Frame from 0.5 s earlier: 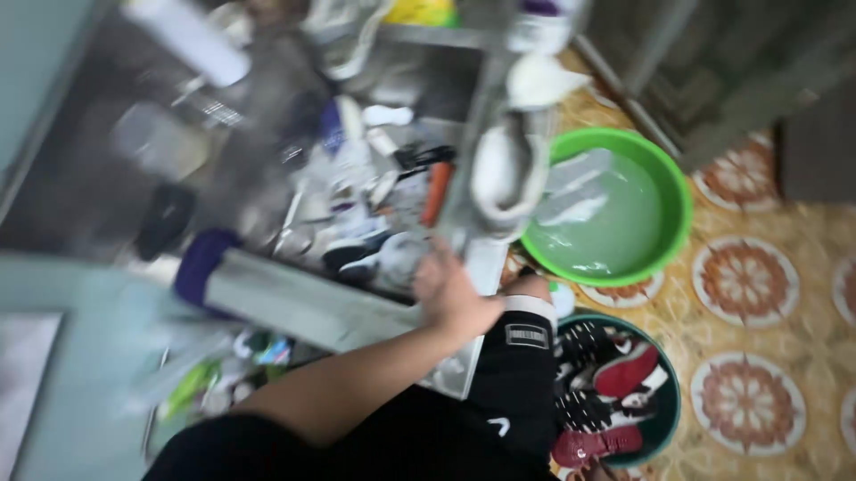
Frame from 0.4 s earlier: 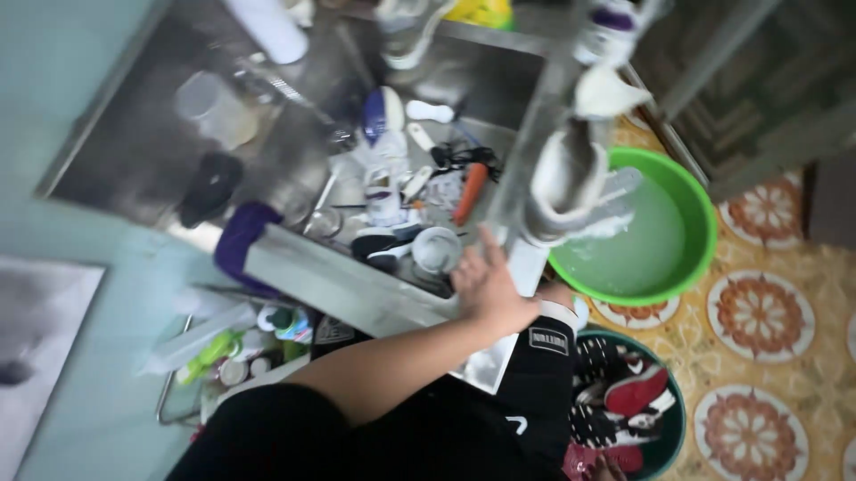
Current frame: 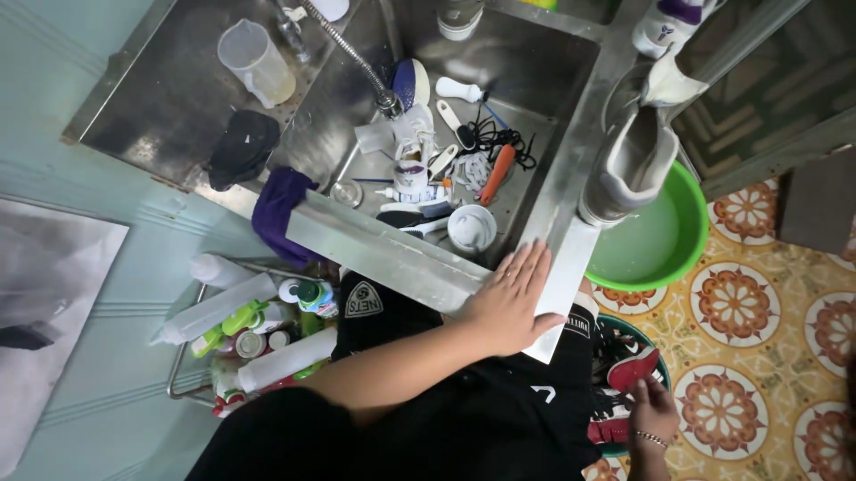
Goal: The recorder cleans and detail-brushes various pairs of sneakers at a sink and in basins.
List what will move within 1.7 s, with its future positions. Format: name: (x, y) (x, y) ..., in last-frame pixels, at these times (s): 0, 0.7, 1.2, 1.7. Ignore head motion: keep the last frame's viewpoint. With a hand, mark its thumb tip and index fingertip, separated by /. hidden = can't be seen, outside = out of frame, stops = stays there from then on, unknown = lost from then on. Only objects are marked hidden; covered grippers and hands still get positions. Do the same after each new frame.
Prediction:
left hand: (563, 316)/(537, 243) (395, 155)/(393, 153) (406, 129)/(412, 136) (401, 114)/(401, 135)
right hand: (642, 382)/(645, 375) (516, 310)/(529, 285) (483, 305)/(493, 273) (484, 302)/(491, 272)

